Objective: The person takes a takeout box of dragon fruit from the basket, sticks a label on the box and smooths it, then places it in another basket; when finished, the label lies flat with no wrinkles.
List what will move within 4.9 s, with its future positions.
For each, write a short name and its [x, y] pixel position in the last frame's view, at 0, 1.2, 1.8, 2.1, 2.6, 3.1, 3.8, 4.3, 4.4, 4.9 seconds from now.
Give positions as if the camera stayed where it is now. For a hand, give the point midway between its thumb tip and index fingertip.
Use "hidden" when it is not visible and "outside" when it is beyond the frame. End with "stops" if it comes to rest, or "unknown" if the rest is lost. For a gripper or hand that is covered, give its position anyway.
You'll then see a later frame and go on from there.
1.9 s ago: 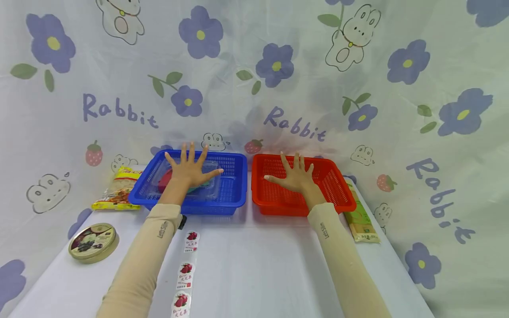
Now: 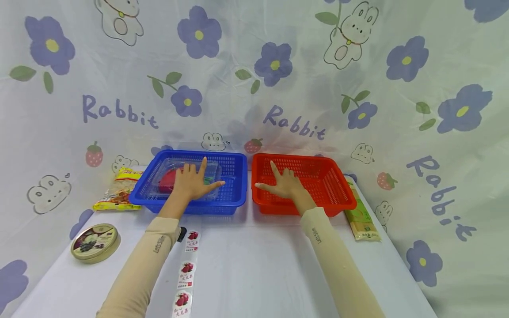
left hand: [207, 171] [202, 181] [199, 187] [197, 191] [186, 190] [180, 196] stops

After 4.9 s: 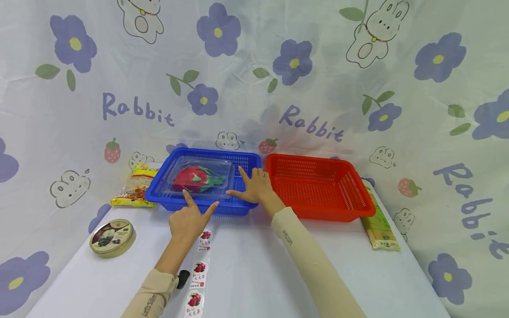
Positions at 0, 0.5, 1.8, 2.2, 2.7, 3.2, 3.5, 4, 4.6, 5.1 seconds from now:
right hand: [229, 180] [218, 182] stops

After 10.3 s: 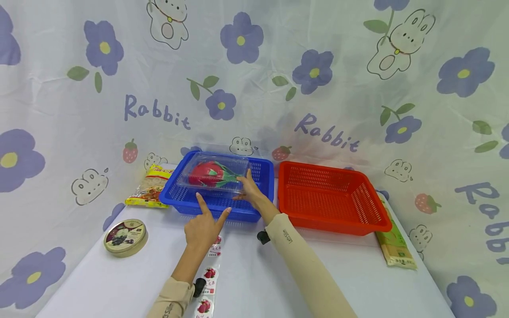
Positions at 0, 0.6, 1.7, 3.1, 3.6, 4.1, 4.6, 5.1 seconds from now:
clear plastic box of dragon fruit: [214, 173] [216, 173] [219, 173] [224, 173] [225, 172] stops
right hand: [238, 173] [241, 174] [245, 175] [251, 175] [253, 175] [254, 176] stops

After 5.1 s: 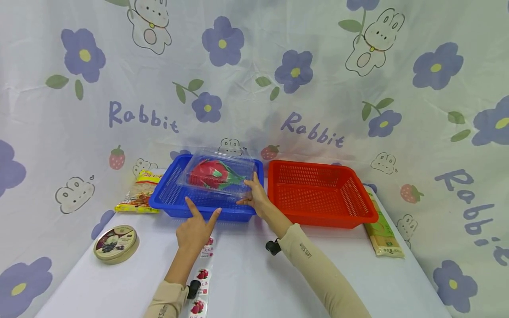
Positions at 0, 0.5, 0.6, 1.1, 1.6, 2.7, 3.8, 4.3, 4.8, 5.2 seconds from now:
clear plastic box of dragon fruit: [216, 174] [219, 175] [219, 175] [219, 175] [221, 177] [221, 178] [221, 181] [221, 182] [224, 183] [228, 183]
left hand: [196, 205] [196, 205] [196, 205] [196, 205] [184, 199] [190, 179] [188, 182] [189, 182] [191, 184] [193, 185]
right hand: [245, 176] [247, 177] [247, 177] [249, 178] [252, 178] [251, 180] [245, 184] [245, 188] [248, 189] [251, 189]

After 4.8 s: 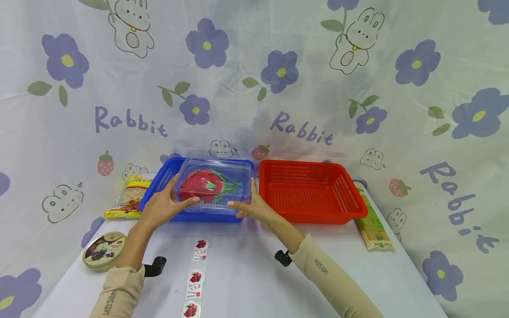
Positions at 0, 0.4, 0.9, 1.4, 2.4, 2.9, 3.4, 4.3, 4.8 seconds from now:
clear plastic box of dragon fruit: [213, 185] [217, 185] [223, 189] [227, 193] [237, 199] [240, 201] [242, 203] [246, 209] [250, 214]
left hand: [179, 187] [182, 188] [189, 192] [194, 195] [202, 203] [205, 205] [206, 207] [210, 214] [213, 220]
right hand: [237, 190] [240, 190] [247, 193] [252, 195] [261, 202] [265, 205] [267, 207] [272, 214] [278, 220]

